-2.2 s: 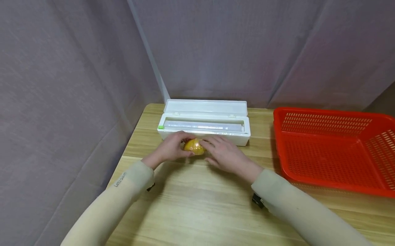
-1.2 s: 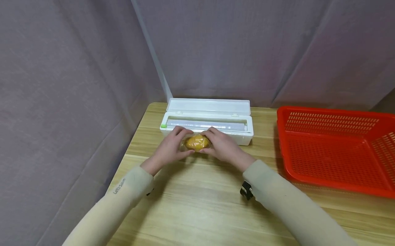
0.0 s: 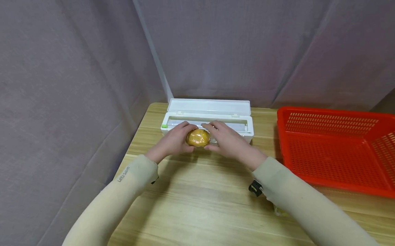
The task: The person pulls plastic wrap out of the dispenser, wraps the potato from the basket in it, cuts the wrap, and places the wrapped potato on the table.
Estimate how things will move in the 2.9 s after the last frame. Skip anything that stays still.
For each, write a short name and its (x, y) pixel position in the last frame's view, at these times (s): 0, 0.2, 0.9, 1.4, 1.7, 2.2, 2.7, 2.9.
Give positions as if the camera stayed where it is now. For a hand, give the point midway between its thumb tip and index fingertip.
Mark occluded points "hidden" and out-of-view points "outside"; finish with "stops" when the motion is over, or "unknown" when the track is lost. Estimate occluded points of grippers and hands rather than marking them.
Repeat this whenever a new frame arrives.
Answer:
small orange-yellow potato: (199, 138) (197, 137) (199, 133) (200, 133) (198, 131) (198, 128) (198, 124) hidden
sheet of clear plastic wrap: (200, 137) (199, 136) (200, 133) (201, 131) (199, 130) (198, 128) (198, 124) hidden
left hand: (203, 139) (203, 138) (201, 133) (200, 131) (200, 130) (200, 128) (197, 123) unknown
right hand: (209, 137) (207, 138) (207, 134) (207, 132) (206, 132) (208, 128) (208, 123) unknown

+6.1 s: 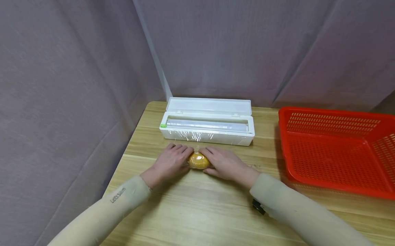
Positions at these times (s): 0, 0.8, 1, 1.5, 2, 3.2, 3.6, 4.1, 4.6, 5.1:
sheet of clear plastic wrap: (200, 148) (201, 148) (201, 148) (201, 146) (202, 146) (192, 150) stops
left hand: (197, 158) (198, 155) (198, 153) (199, 153) (190, 142) (176, 126) stops
right hand: (207, 160) (208, 157) (208, 156) (209, 153) (209, 153) (191, 138) (180, 131) (170, 126) (172, 125) unknown

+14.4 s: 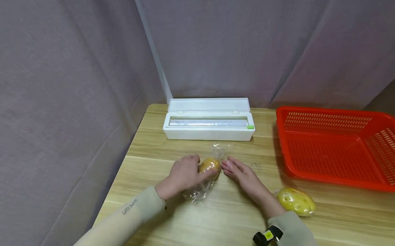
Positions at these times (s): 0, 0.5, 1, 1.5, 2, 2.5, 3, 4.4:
small orange-yellow potato: (210, 169) (212, 172) (211, 172) (212, 172) (211, 172) (209, 173) (208, 172) (206, 177)
sheet of clear plastic wrap: (209, 172) (210, 175) (209, 175) (210, 176) (208, 180) (205, 181) (203, 180) (205, 171)
right hand: (234, 158) (234, 152) (232, 145) (231, 143) (223, 153) (217, 165) (214, 168) (224, 167)

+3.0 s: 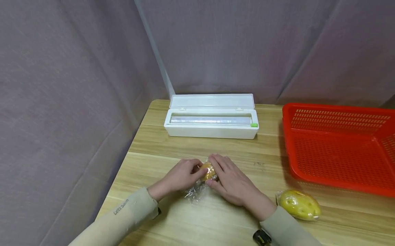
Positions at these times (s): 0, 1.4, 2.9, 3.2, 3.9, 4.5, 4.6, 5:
sheet of clear plastic wrap: (204, 180) (206, 171) (208, 167) (208, 168) (208, 175) stops
left hand: (212, 170) (208, 162) (215, 177) (215, 177) (214, 174) stops
right hand: (215, 167) (226, 166) (224, 145) (223, 144) (211, 159) (210, 171) stops

